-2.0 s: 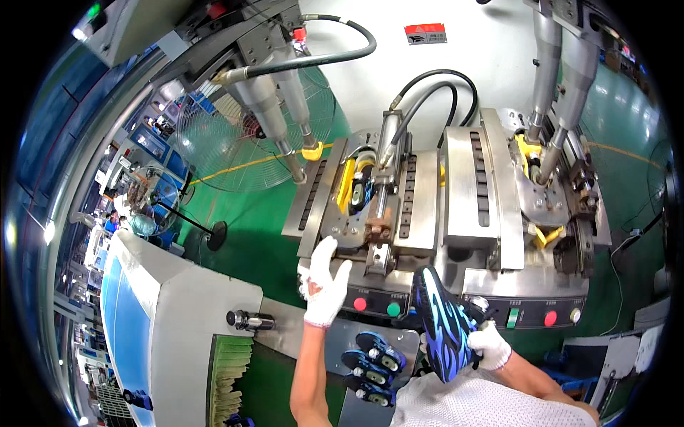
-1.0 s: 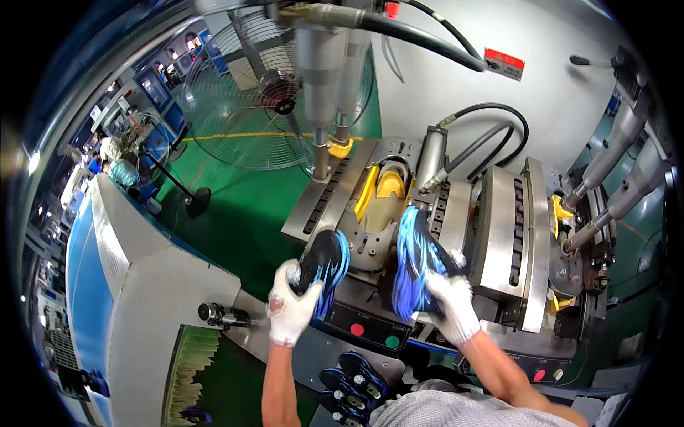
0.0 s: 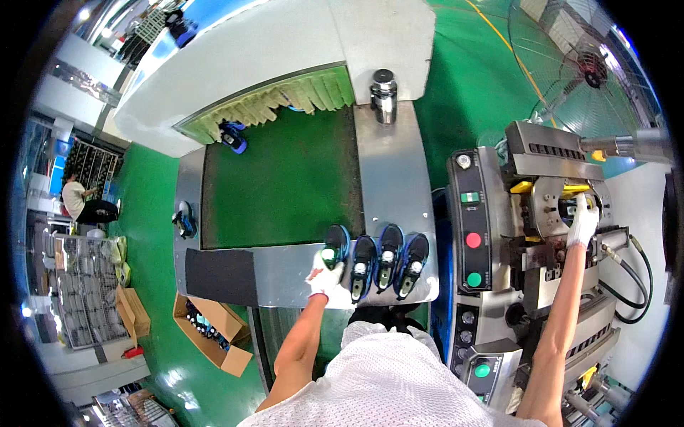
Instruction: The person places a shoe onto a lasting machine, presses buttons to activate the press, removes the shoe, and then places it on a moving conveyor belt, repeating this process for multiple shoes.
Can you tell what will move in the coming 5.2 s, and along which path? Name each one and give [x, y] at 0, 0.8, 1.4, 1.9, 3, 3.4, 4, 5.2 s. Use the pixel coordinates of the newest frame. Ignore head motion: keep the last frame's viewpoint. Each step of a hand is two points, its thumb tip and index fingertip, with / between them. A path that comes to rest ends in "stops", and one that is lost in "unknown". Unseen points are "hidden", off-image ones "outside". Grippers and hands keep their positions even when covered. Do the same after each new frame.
black and blue sneaker: [232, 137] [232, 137] [244, 161] [350, 247] outside [531, 426] [556, 357] hidden
black and blue sneaker: hidden hidden hidden hidden [556, 374] [559, 416] [335, 266] [309, 244]
left hand: [343, 265]/[325, 253] [258, 162]/[252, 151] [244, 170]/[243, 167] [354, 284]/[363, 273] [555, 361]/[568, 347] [544, 377]/[563, 360] [320, 242]/[310, 222] [306, 262]/[298, 248]
right hand: [579, 199]/[583, 198] [462, 324]/[488, 307] [415, 337]/[439, 329] [346, 283]/[370, 263] outside [514, 424]/[518, 422] [558, 359]/[554, 365] [339, 264]/[365, 260]

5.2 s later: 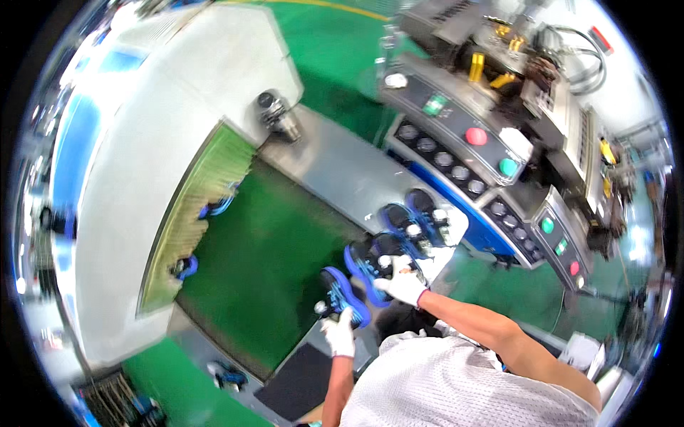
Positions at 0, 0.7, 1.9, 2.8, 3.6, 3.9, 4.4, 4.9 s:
black and blue sneaker: [369, 272] [547, 352] hidden hidden hidden hidden hidden hidden
black and blue sneaker: [344, 297] [546, 342] hidden hidden hidden hidden hidden hidden
black and blue sneaker: [219, 203] [219, 203] [219, 203] [223, 211] [411, 264] [520, 222] [602, 184] [580, 172]
left hand: [351, 311]/[331, 309] [507, 337]/[499, 302] [461, 259]/[452, 253] [234, 206]/[228, 204] [404, 281]/[402, 259] [493, 152]/[498, 116] [485, 70]/[483, 53] [495, 43]/[482, 23]
right hand: [376, 284]/[389, 259] [534, 365]/[534, 364] [521, 325]/[529, 313] [492, 310]/[505, 302] [406, 288]/[400, 243] [522, 242]/[501, 221] [602, 211]/[575, 187] [584, 195]/[561, 184]

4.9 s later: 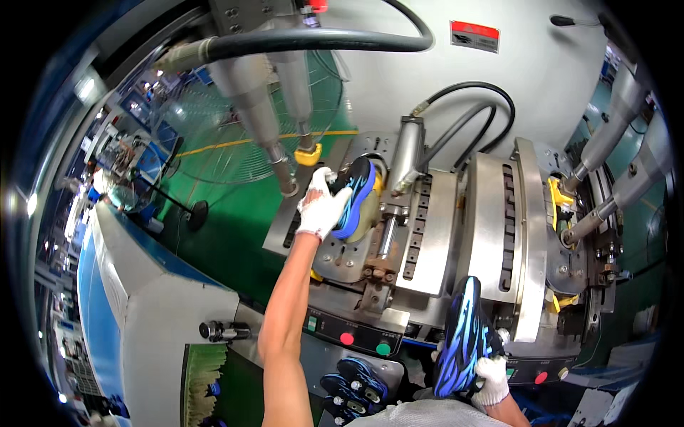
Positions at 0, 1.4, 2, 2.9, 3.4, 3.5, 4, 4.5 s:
black and blue sneaker: [351, 197] outside outside outside hidden hidden hidden hidden
black and blue sneaker: [465, 337] [334, 238] hidden hidden hidden hidden hidden hidden
left hand: [344, 195]/[323, 176] [340, 425]/outside outside outside outside/[592, 426] unknown
right hand: [475, 361]/[459, 337] [362, 322]/[349, 293] [360, 408]/[357, 388] outside unknown

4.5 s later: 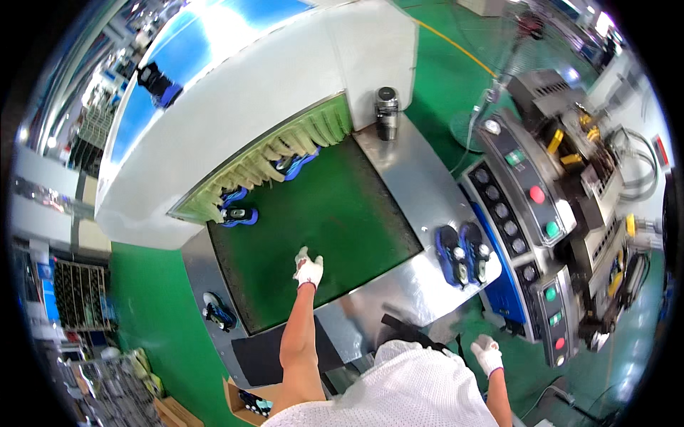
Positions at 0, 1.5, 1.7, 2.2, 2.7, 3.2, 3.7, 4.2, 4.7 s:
black and blue sneaker: [620, 276] [620, 276] [620, 276] [604, 265] [600, 283] [419, 286] [431, 257] stops
black and blue sneaker: [239, 216] [524, 307] [554, 343] [527, 367] [628, 282] [616, 260] hidden hidden hidden
black and blue sneaker: [296, 162] [296, 162] [296, 162] [296, 162] [296, 162] [296, 162] [296, 162] [307, 159] [344, 223]
left hand: [316, 256]/[301, 246] [581, 289]/[603, 269] [608, 285]/[617, 266] [605, 265]/[607, 247] [585, 280]/[589, 260] [410, 280]/[389, 264] [436, 271]/[411, 255] [308, 165]/[297, 151] [343, 228]/[333, 214]
right hand: [474, 347]/[483, 337] [550, 334]/[543, 325] [570, 365]/[570, 354] [553, 382]/[554, 375] [623, 282]/[614, 288] [608, 255]/[609, 264] [537, 288]/[558, 269] [516, 349]/[537, 334] [479, 336]/[489, 331]

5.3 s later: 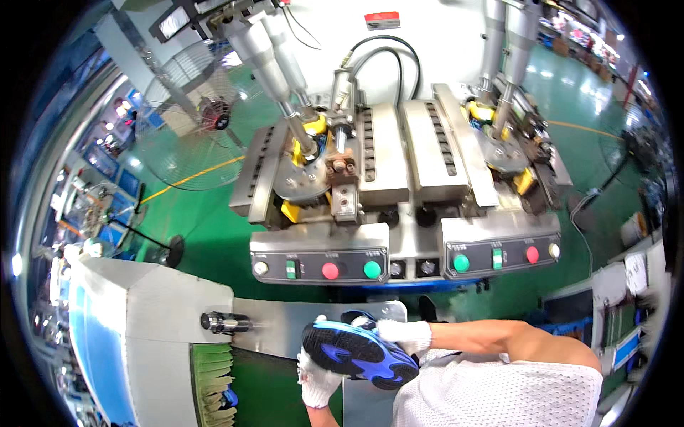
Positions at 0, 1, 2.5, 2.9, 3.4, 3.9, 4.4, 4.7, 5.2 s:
black and blue sneaker: [345, 370] [345, 370] [345, 370] [345, 370] [343, 370] [367, 384] [594, 372] [619, 384] hidden
black and blue sneaker: [309, 153] [315, 164] [345, 405] [341, 400] [342, 408] [347, 398] [575, 353] [631, 332] [641, 312]
black and blue sneaker: [360, 353] [443, 210] [331, 160] [301, 186] [301, 186] hidden hidden hidden hidden
left hand: [345, 357]/[322, 330] [321, 176]/[301, 162] [361, 404]/[350, 417] [366, 392]/[356, 402] [358, 410]/[348, 415] [352, 413]/[326, 405] [549, 360]/[548, 334] [617, 339]/[622, 318] [566, 348]/[563, 342]
right hand: [366, 341]/[352, 350] [462, 241]/[433, 233] [324, 161]/[328, 157] [338, 251]/[322, 221] [367, 372]/[349, 352] [380, 402]/[392, 375] [579, 384]/[582, 381] [607, 387]/[611, 397] [614, 345]/[621, 341]

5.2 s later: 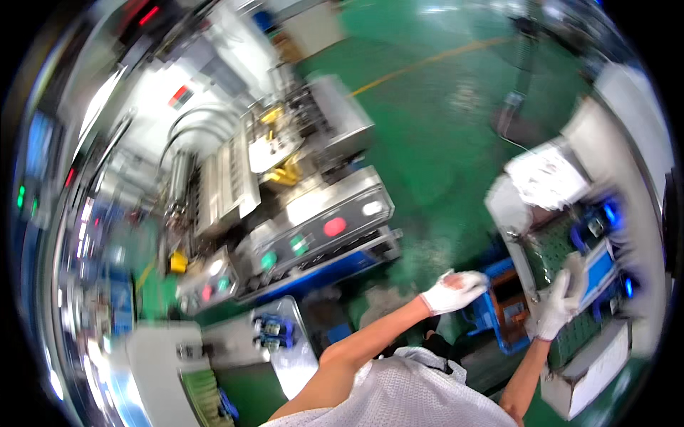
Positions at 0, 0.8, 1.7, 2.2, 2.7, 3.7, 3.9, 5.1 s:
black and blue sneaker: hidden hidden hidden [226, 170] [296, 137] [269, 328] [279, 370] [328, 333]
black and blue sneaker: outside outside [273, 391] [296, 304] [379, 231] [285, 141] [283, 136] hidden
left hand: [477, 292]/[477, 284] [279, 421]/[270, 425] [283, 395]/[277, 392] [238, 287]/[220, 270] [303, 145]/[286, 141] [268, 342]/[258, 336] [276, 374]/[261, 376] [243, 398]/[238, 402]
right hand: [560, 274]/[575, 263] [364, 314]/[368, 297] [288, 386]/[280, 376] [300, 315]/[305, 297] [377, 243]/[379, 228] [298, 145]/[309, 140] [307, 140]/[319, 138] [367, 307]/[369, 275]

